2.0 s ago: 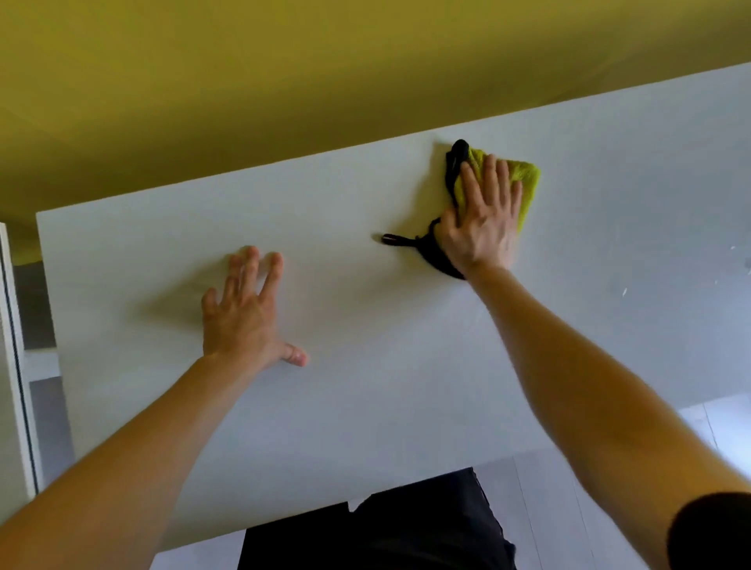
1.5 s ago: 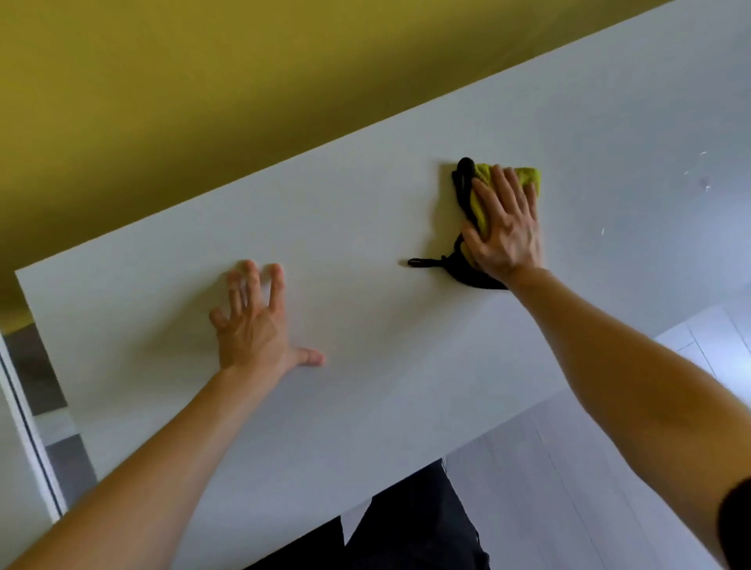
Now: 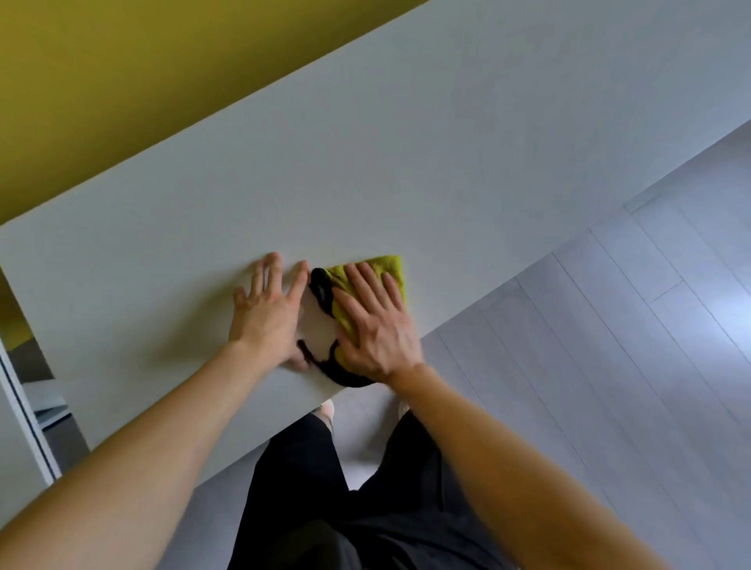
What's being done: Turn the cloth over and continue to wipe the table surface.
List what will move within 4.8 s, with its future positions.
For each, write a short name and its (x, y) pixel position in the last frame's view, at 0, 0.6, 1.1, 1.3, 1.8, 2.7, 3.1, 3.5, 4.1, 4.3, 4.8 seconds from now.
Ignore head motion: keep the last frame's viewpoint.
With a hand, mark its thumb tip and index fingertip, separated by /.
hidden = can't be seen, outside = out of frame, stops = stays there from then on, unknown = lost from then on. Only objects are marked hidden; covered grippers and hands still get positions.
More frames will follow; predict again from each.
yellow cloth with black trim: (356, 315) (363, 311) (393, 276) (427, 266) (464, 246) (496, 83) (413, 187) (420, 103) (443, 43) (354, 123) (352, 101)
left hand: (314, 365)/(303, 254) (315, 368)/(306, 254) (325, 291)/(323, 226) (366, 261)/(373, 180) (416, 235)/(399, 141) (383, 202)/(344, 107) (377, 205)/(320, 119) (375, 209)/(311, 132) (375, 204)/(306, 131) stops
right hand: (340, 332)/(338, 287) (357, 330)/(354, 297) (360, 287)/(382, 237) (413, 274)/(422, 229) (440, 275)/(436, 222) (464, 91)/(476, 42) (405, 213)/(378, 171) (393, 113)/(391, 72) (416, 53)/(419, 15) (337, 142)/(315, 105) (339, 118)/(321, 78)

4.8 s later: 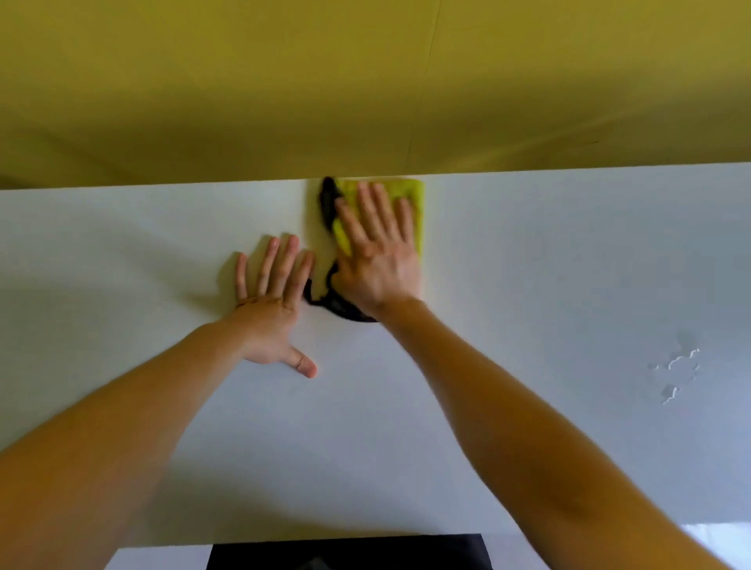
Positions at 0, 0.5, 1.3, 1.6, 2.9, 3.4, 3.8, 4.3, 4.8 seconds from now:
yellow cloth with black trim: (370, 241) (464, 212) (365, 250) (605, 225) (686, 225) (702, 277) (586, 309) (555, 377) (506, 427)
left hand: (322, 375)/(298, 250) (321, 376)/(298, 250) (323, 373)/(298, 247) (355, 347)/(303, 245) (469, 299)/(463, 260) (470, 298)/(466, 261) (472, 297)/(467, 261) (474, 297)/(471, 262) (486, 302)/(475, 259)
right hand: (345, 254)/(350, 199) (428, 218)/(451, 167) (335, 271)/(333, 214) (583, 221)/(602, 180) (668, 210)/(709, 176) (686, 275)/(729, 230) (580, 318)/(600, 272) (546, 386)/(566, 338) (503, 438)/(507, 389)

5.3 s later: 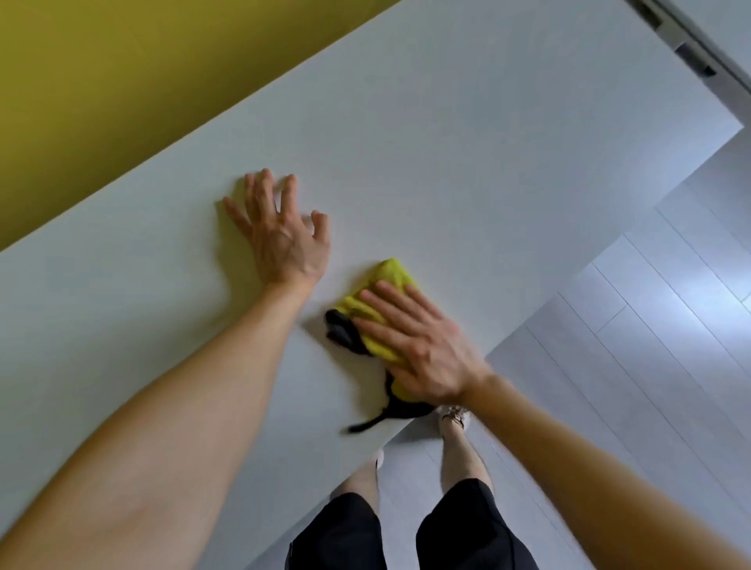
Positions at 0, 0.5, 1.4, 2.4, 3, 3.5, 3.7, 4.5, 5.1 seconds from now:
yellow cloth with black trim: (381, 335) (426, 316) (615, 130) (524, 194) (527, 137) (520, 72) (527, 63) (550, 10) outside
left hand: (308, 212)/(285, 180) (331, 219)/(310, 187) (441, 187)/(430, 157) (462, 99)/(448, 74) (455, 109)/(438, 75) (454, 105)/(438, 76) (454, 102)/(439, 73) (455, 167)/(374, 90) (455, 167)/(364, 92)
right hand: (388, 351)/(361, 304) (417, 335)/(402, 284) (602, 135)/(608, 95) (515, 214)/(492, 166) (517, 158)/(499, 113) (510, 88)/(493, 43) (524, 75)/(497, 35) (532, 11)/outside outside

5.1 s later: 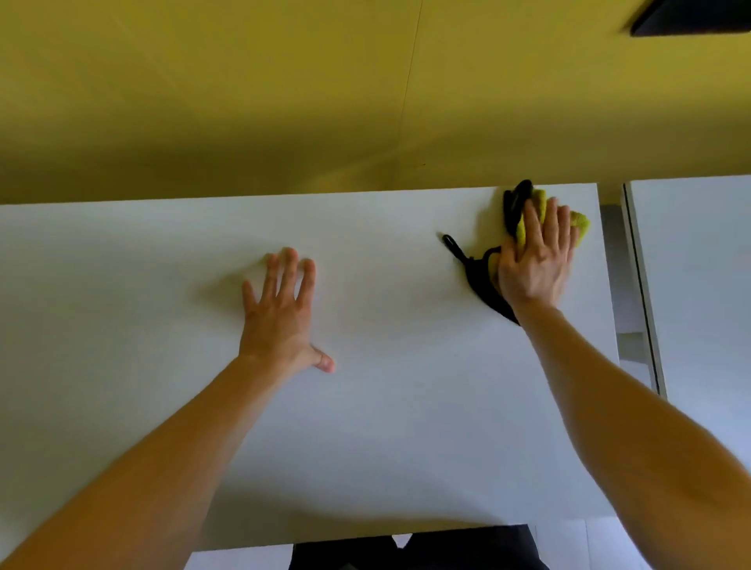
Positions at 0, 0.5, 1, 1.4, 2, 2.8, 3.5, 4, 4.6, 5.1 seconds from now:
yellow cloth with black trim: (526, 247) (492, 222) (455, 240) (440, 258) (561, 227) (568, 283) (572, 373) (553, 328) (518, 459) (440, 467)
left hand: (342, 366)/(305, 254) (341, 370)/(306, 257) (341, 372)/(307, 257) (385, 356)/(363, 238) (429, 346)/(477, 234) (432, 347)/(481, 233) (438, 430)/(473, 313) (436, 430)/(472, 315) (419, 446)/(466, 344) (407, 423)/(465, 344)
right hand: (508, 239)/(532, 203) (481, 218)/(485, 181) (444, 237)/(443, 196) (430, 266)/(418, 225) (549, 221)/(570, 184) (546, 280)/(573, 240) (552, 371)/(584, 329) (537, 330)/(567, 292) (499, 467)/(529, 420) (406, 472)/(430, 423)

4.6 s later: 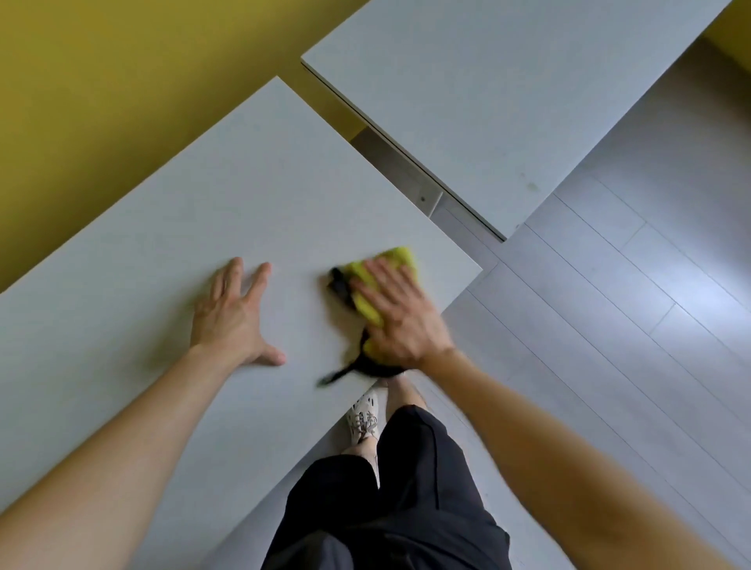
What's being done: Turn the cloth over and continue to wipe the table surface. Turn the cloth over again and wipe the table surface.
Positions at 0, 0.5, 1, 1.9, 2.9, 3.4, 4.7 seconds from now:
yellow cloth with black trim: (378, 306) (320, 358) (318, 343) (324, 285) (282, 242) (311, 235) (325, 203)
left hand: (293, 357)/(265, 256) (279, 350)/(263, 257) (254, 375)/(248, 261) (249, 334)/(224, 271) (234, 218)/(237, 229) (241, 226)/(262, 256) (265, 257)/(240, 173)
right hand: (372, 323)/(359, 271) (298, 383)/(282, 332) (299, 370)/(275, 323) (352, 275)/(347, 239) (328, 214)/(335, 217) (294, 219)/(300, 207) (309, 234)/(291, 194)

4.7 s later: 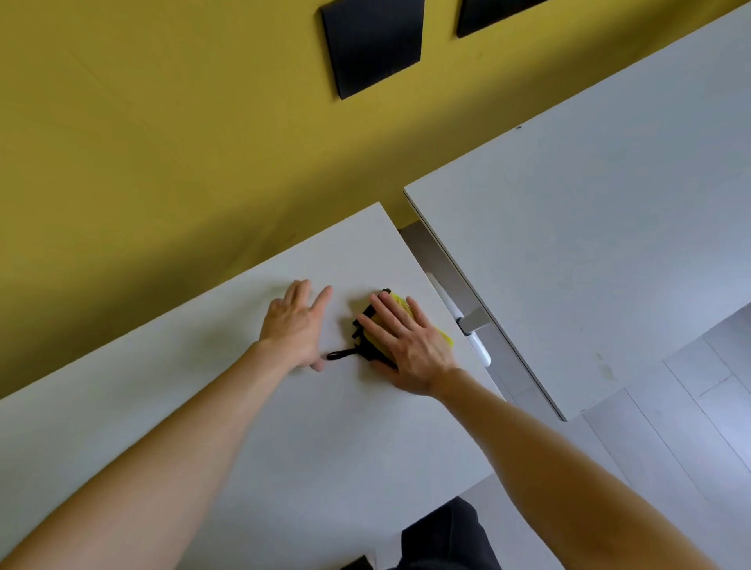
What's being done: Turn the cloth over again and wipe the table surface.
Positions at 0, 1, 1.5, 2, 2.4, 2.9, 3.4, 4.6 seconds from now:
yellow cloth with black trim: (393, 329) (380, 242) (380, 240) (375, 231) (369, 223) (386, 249) (430, 323) (465, 372)
left hand: (327, 368)/(325, 284) (346, 373)/(331, 271) (345, 373)/(331, 271) (346, 373)/(330, 272) (346, 373)/(331, 270) (345, 374)/(334, 269) (344, 382)/(351, 290) (395, 411)/(377, 306)
right hand: (372, 356)/(365, 313) (375, 238)/(404, 219) (370, 231)/(398, 232) (365, 223)/(392, 226) (360, 211)/(385, 214) (379, 236)/(400, 237) (423, 308)/(443, 300) (464, 358)/(483, 361)

